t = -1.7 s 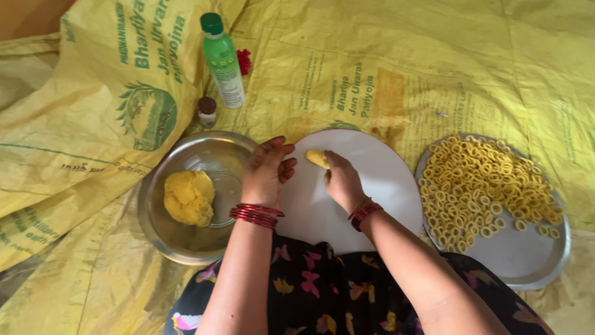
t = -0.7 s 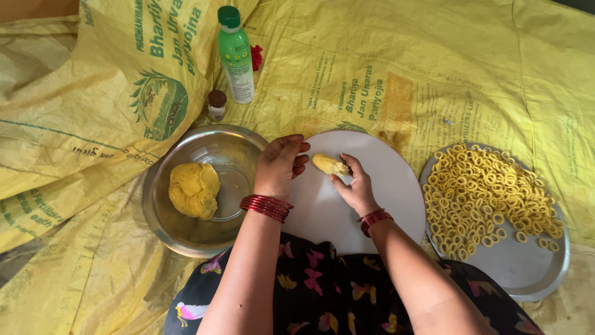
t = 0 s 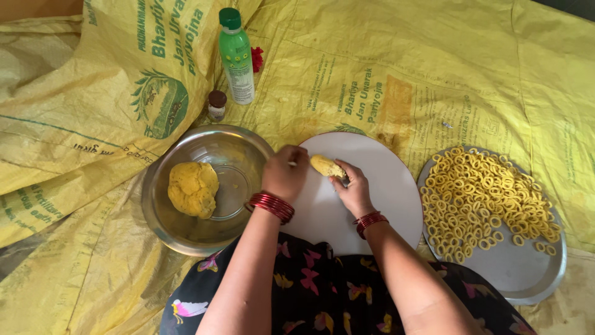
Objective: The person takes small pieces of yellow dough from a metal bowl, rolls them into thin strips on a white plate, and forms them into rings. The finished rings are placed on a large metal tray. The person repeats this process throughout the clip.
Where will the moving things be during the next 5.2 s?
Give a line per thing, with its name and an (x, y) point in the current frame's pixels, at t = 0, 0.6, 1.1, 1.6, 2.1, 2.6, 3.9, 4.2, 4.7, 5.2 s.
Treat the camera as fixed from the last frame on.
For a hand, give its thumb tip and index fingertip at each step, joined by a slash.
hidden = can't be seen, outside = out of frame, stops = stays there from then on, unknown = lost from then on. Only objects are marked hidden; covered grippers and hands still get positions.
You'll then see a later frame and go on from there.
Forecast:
short thick log of yellow dough: (327, 167) (315, 173) (316, 179) (312, 173) (313, 172) (323, 172) stops
thin strip of yellow dough: hidden hidden hidden (355, 177) (338, 174) (327, 193) (359, 214) (370, 194) (361, 209) (362, 205)
left hand: (307, 157)/(306, 151) (309, 205)/(320, 180) (310, 204)/(324, 178) (309, 200)/(316, 171) (315, 191)/(308, 162) (310, 189)/(305, 166) (307, 192)/(313, 181) (309, 192)/(314, 181) (314, 186)/(314, 175) (317, 186)/(314, 177)
right hand: (332, 177)/(338, 160) (327, 183)/(325, 172) (327, 188)/(325, 176) (357, 173)/(355, 170) (339, 182)/(340, 175) (333, 191)/(330, 186) (333, 239)/(358, 215) (356, 197)/(383, 179) (330, 235)/(353, 210) (347, 213)/(362, 190)

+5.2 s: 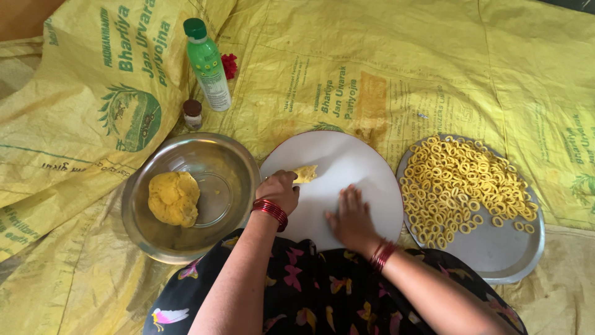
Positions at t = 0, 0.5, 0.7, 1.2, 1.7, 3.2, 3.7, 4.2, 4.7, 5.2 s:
thin strip of yellow dough: (344, 203) (344, 199) (341, 199) (332, 209) hidden hidden hidden (347, 192) (336, 197) (342, 197)
left hand: (297, 188)/(294, 179) (297, 188)/(293, 179) (298, 188)/(292, 181) (298, 187)/(293, 179) (298, 188)/(292, 182) (286, 172)/(280, 174) (291, 166)/(281, 176) (282, 179)/(285, 175) (292, 182)/(285, 179) (292, 173)/(283, 178)
right hand: (330, 213)/(344, 189) (347, 199)/(345, 192) (344, 201)/(343, 192) (328, 232)/(337, 207) (316, 224)/(330, 194) (318, 209)/(336, 184) (298, 243)/(313, 212) (339, 201)/(363, 180) (325, 207)/(347, 189) (338, 218)/(341, 202)

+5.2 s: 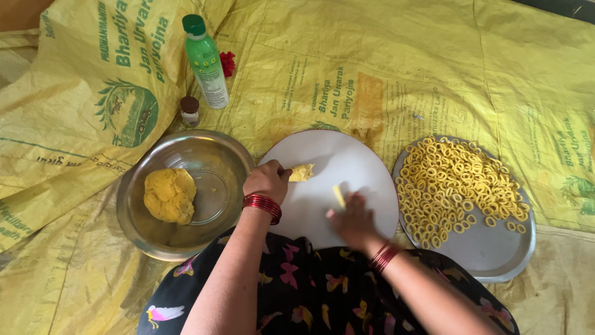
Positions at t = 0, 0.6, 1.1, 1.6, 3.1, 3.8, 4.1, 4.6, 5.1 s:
thin strip of yellow dough: (339, 196) (331, 199) (348, 203) hidden (315, 203) (347, 198) (344, 203) (348, 209) hidden
left hand: (290, 171)/(281, 176) (287, 173)/(281, 176) (286, 173)/(280, 175) (287, 174)/(280, 175) (310, 207)/(311, 200) (286, 185)/(288, 183) (290, 203)/(296, 198) (283, 205)/(285, 203) (291, 206)/(286, 202)
right hand: (335, 217)/(338, 201) (317, 227)/(336, 202) (340, 218)/(357, 199) (304, 231)/(316, 200) (323, 203)/(321, 196) (358, 187)/(361, 191) (347, 179)/(365, 167) (350, 188)/(366, 166) (308, 210)/(315, 185)

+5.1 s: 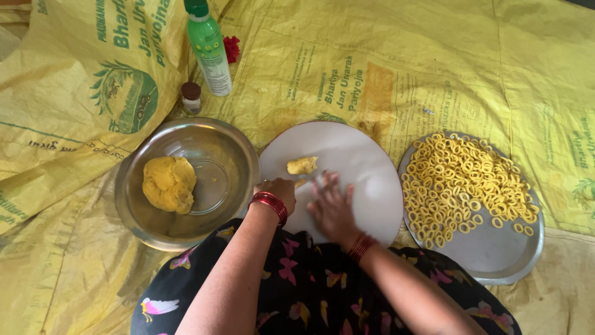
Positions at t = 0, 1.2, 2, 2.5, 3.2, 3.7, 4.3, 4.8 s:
thin strip of yellow dough: hidden (359, 195) (367, 201) hidden hidden (354, 204) (349, 198) (345, 193)
right hand: (309, 206)/(316, 181) (362, 180)/(376, 159) (371, 180)/(387, 163) (315, 202)/(324, 176) (304, 212)/(316, 186) (369, 169)/(386, 158) (310, 191)/(326, 172) (352, 165)/(373, 155)

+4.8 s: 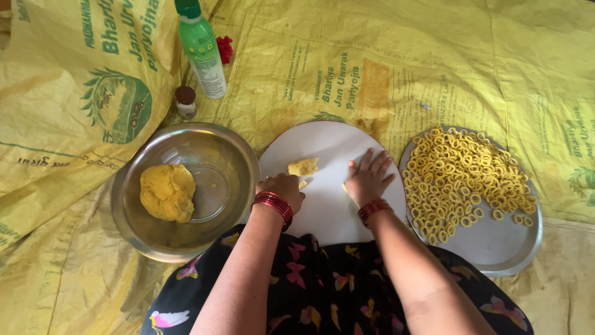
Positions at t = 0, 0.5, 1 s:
right hand: (352, 160)/(372, 148) (335, 166)/(355, 152) (315, 189)/(333, 167)

